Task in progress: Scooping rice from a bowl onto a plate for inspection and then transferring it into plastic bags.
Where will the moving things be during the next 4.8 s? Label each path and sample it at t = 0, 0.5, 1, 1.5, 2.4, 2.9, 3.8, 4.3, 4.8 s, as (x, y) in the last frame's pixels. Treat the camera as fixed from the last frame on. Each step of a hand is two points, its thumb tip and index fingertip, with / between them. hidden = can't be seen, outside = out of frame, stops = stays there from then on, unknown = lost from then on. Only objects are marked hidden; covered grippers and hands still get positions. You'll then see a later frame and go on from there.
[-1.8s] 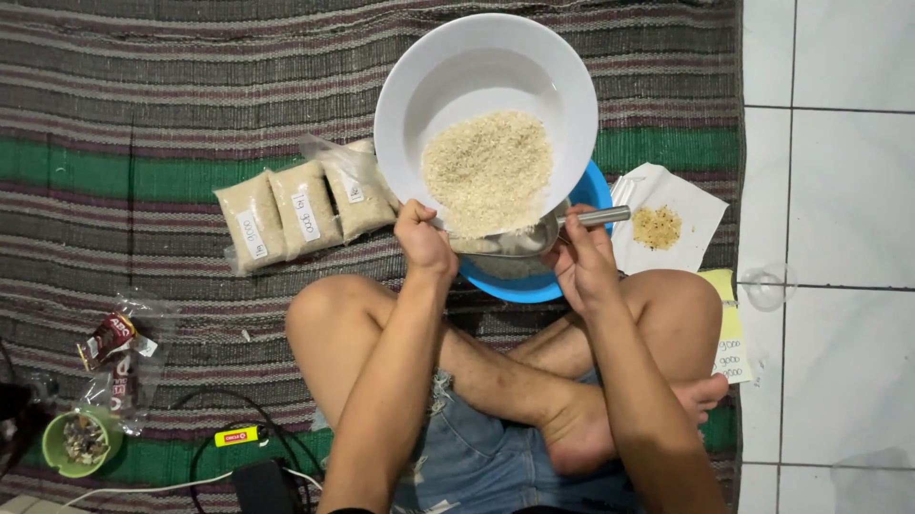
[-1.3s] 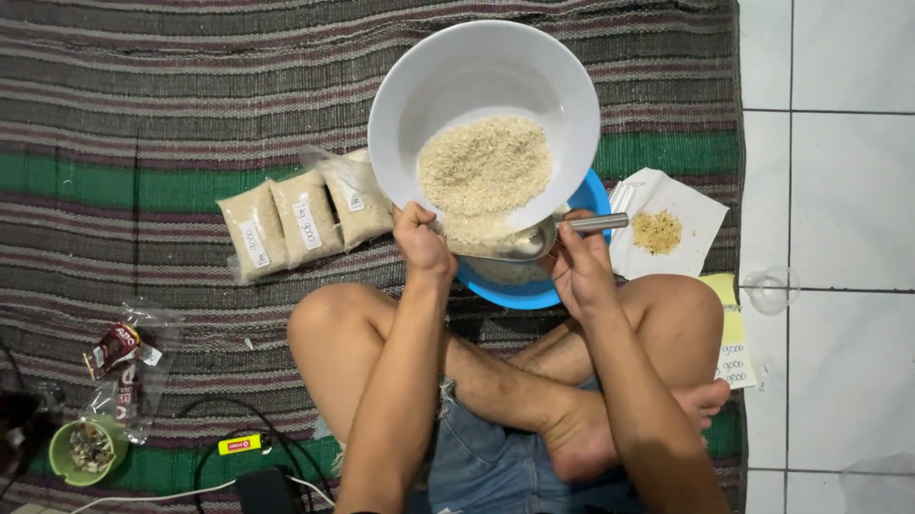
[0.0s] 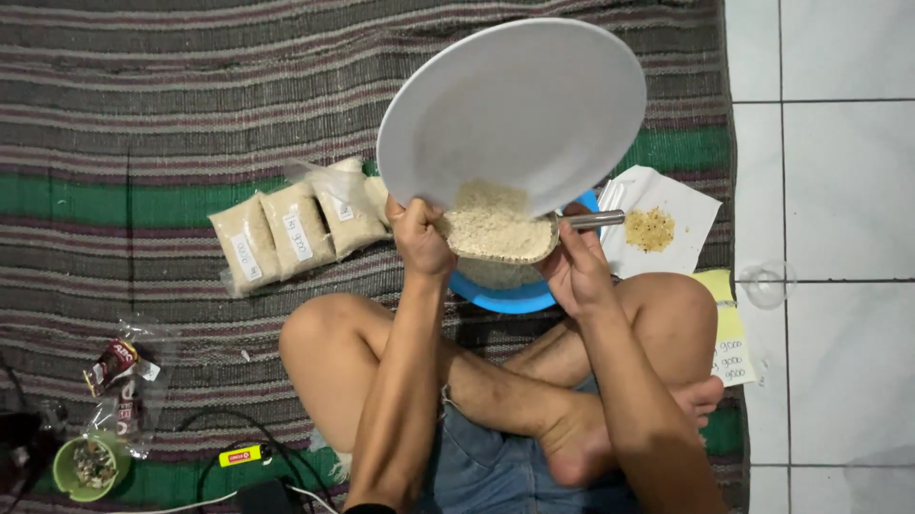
white plate: (510, 121) (512, 118) (505, 98) (485, 101) (485, 220) (522, 260) stops
metal scoop: (522, 236) (521, 234) (522, 235) (521, 235) (556, 224) (556, 225) (558, 220) (574, 215) (582, 206)
clear plastic bag: hidden hidden hidden hidden hidden hidden (559, 345) (459, 335) (438, 283)
left hand: (441, 209)/(424, 211) (431, 209)/(437, 214) (439, 197)/(431, 166) (429, 197)/(418, 170) (421, 210)/(403, 193) (515, 315)/(479, 320) (537, 369)/(551, 383) (380, 337)/(342, 318) (375, 240)/(367, 242)
right hand: (567, 225)/(569, 210) (565, 226)/(566, 212) (567, 228)/(567, 216) (566, 226)/(566, 216) (606, 222)/(609, 218) (608, 223)/(612, 220) (609, 217)/(614, 212) (627, 215)/(625, 217) (635, 211)/(632, 215)

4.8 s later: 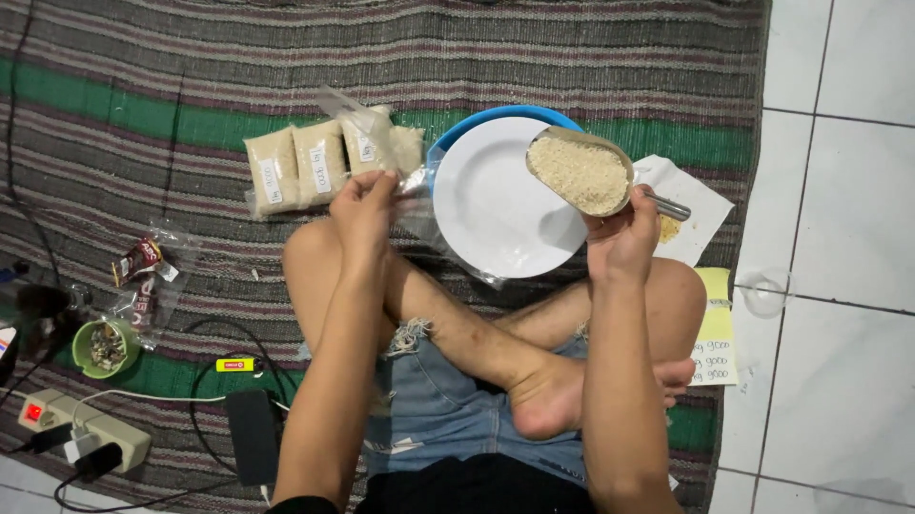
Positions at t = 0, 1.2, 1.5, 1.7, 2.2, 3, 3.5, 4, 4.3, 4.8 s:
metal scoop: (592, 176) (588, 176) (585, 176) (580, 182) (559, 194) (557, 193) (560, 191) (557, 187) stops
clear plastic bag: (443, 224) (454, 189) (456, 187) (441, 149) (450, 139) (470, 144) (468, 150) (469, 149) (473, 148) (479, 154)
left hand: (393, 171)/(386, 174) (498, 254)/(486, 240) (484, 229)/(484, 223) (478, 191)/(482, 188) (485, 190)/(486, 173) (485, 201)/(490, 155) (494, 193)/(503, 155) (497, 184)/(507, 152) (496, 188)/(511, 151) (507, 207)/(519, 159)
right hand: (642, 186)/(639, 191) (638, 187)/(637, 190) (635, 187)/(635, 189) (630, 188)/(631, 189) (610, 192)/(613, 192) (605, 191)/(614, 192) (599, 187)/(612, 188) (591, 185)/(607, 186) (589, 185)/(607, 186) (581, 186)/(600, 187)

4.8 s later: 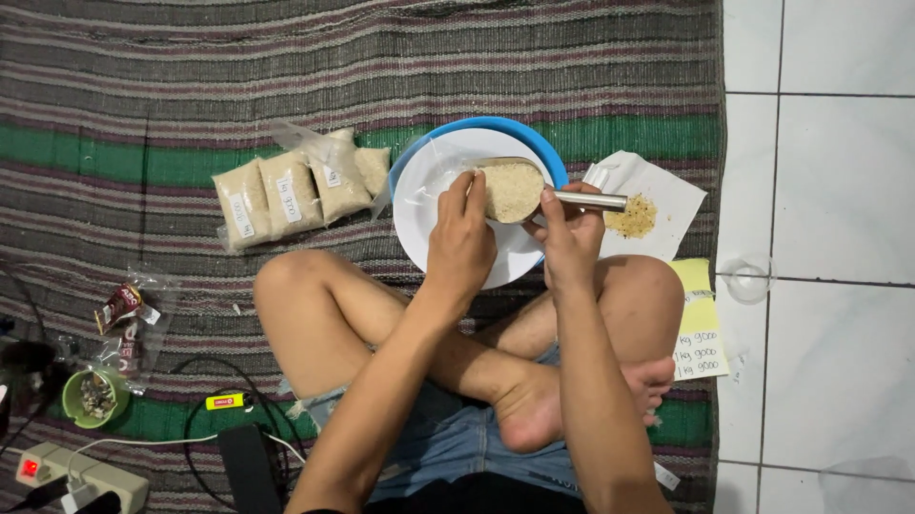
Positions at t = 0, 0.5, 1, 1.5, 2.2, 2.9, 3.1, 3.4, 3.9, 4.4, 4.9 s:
metal scoop: (520, 191) (518, 188) (524, 194) (545, 224) (609, 206) (602, 197) (599, 196) (594, 193) stops
clear plastic bag: (439, 173) (451, 182) (455, 182) (452, 187) (469, 192) (349, 204) (329, 221) (332, 222) stops
left hand: (473, 223)/(478, 174) (497, 236)/(495, 178) (496, 241)/(492, 178) (485, 226)/(490, 171) (450, 182)/(457, 160) (283, 187)/(255, 164) (273, 200)/(251, 199) (273, 198)/(253, 202) (302, 205)/(291, 199) (416, 231)/(407, 241) (411, 247)/(401, 228)
right hand: (546, 193)/(566, 191) (540, 191)/(560, 186) (511, 208)/(542, 187) (565, 239)/(605, 223) (679, 212)/(675, 217) (668, 196)/(666, 204) (663, 196)/(661, 204) (654, 194)/(655, 201) (647, 187)/(653, 194) (642, 191)/(644, 193) (648, 192)/(641, 197)

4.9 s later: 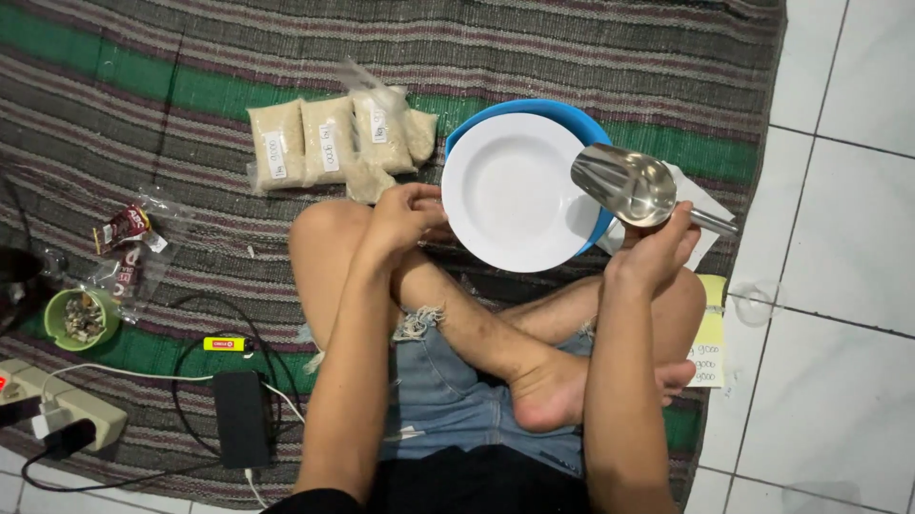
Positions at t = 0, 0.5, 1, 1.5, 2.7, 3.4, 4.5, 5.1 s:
white plate: (522, 193) (526, 189) (530, 192) (530, 192) (504, 202) (537, 193) (405, 102) (416, 99)
metal scoop: (636, 190) (632, 189) (638, 190) (641, 190) (623, 214) (641, 199) (562, 174) (527, 191)
left hand: (447, 216)/(435, 196) (482, 237)/(444, 190) (452, 226)/(450, 192) (462, 208)/(441, 206) (452, 205)/(423, 185) (479, 197)/(459, 208) (380, 177)/(339, 150) (381, 175)/(353, 150)
right hand: (692, 200)/(680, 205) (689, 198)/(680, 203) (695, 199)/(684, 206) (699, 201)/(687, 207) (687, 212)/(693, 204) (698, 208)/(691, 209) (580, 169)/(612, 164) (560, 179)/(584, 167)

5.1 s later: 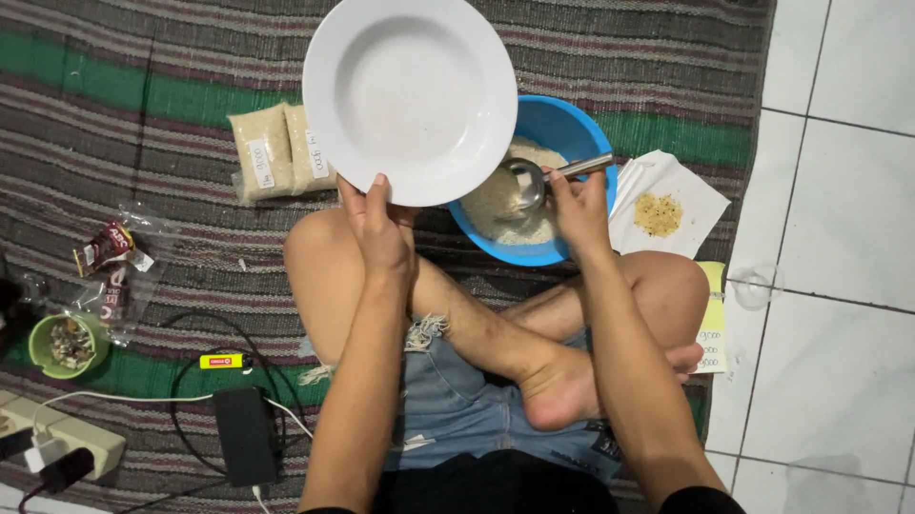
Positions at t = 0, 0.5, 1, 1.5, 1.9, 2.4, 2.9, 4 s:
white plate: (410, 97) (389, 99) (358, 95) (428, 113) (504, 157) (519, 175) (520, 178) (521, 185)
metal scoop: (523, 187) (539, 187) (576, 181) (604, 186) (608, 181) (601, 181) stops
left hand: (376, 178)/(343, 152) (359, 182)/(329, 162) (348, 189)/(294, 184) (386, 180)/(348, 156) (434, 185)/(429, 152) (442, 183)/(448, 158) (442, 184)/(448, 161) (445, 187)/(453, 165)
right hand: (557, 175)/(580, 161) (591, 171)/(602, 165) (637, 179)/(647, 178) (673, 180)/(681, 180) (677, 179)/(686, 182) (665, 183)/(686, 181) (665, 186)/(691, 183) (659, 189)/(687, 187)

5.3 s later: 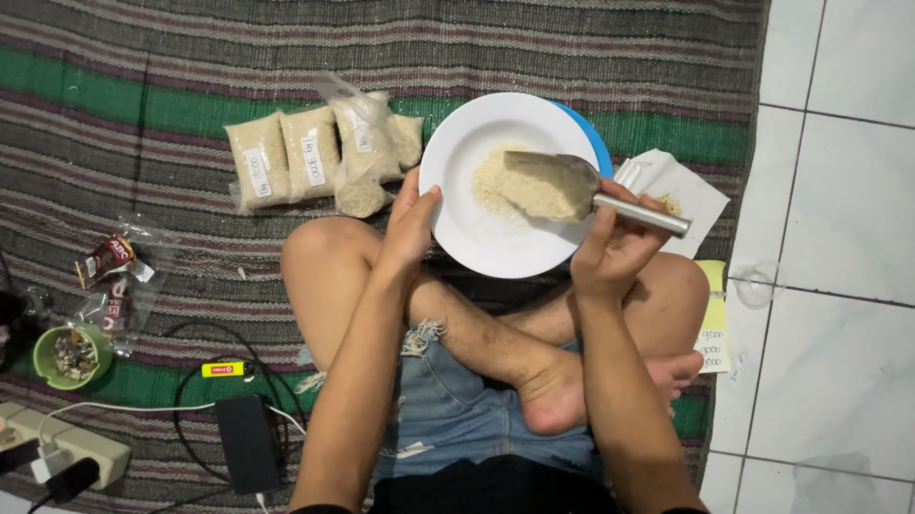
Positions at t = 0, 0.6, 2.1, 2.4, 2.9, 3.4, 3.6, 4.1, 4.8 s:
metal scoop: (566, 190) (546, 194) (563, 197) (592, 173) (583, 176) (581, 179) (563, 185) (584, 208) (579, 199)
left hand: (431, 188)/(439, 165) (429, 189)/(435, 163) (425, 183)/(428, 158) (430, 185)/(435, 158) (433, 188)/(437, 162) (434, 191)/(438, 166) (438, 194)/(444, 171) (420, 183)/(425, 159) (421, 178)/(424, 152)
right hand: (607, 202)/(647, 199) (581, 217)/(625, 213) (605, 215)/(642, 214) (634, 208)/(675, 211) (620, 211)/(659, 219) (631, 220)/(641, 190) (616, 208)/(630, 222) (659, 220)/(675, 229) (653, 230)/(669, 227)

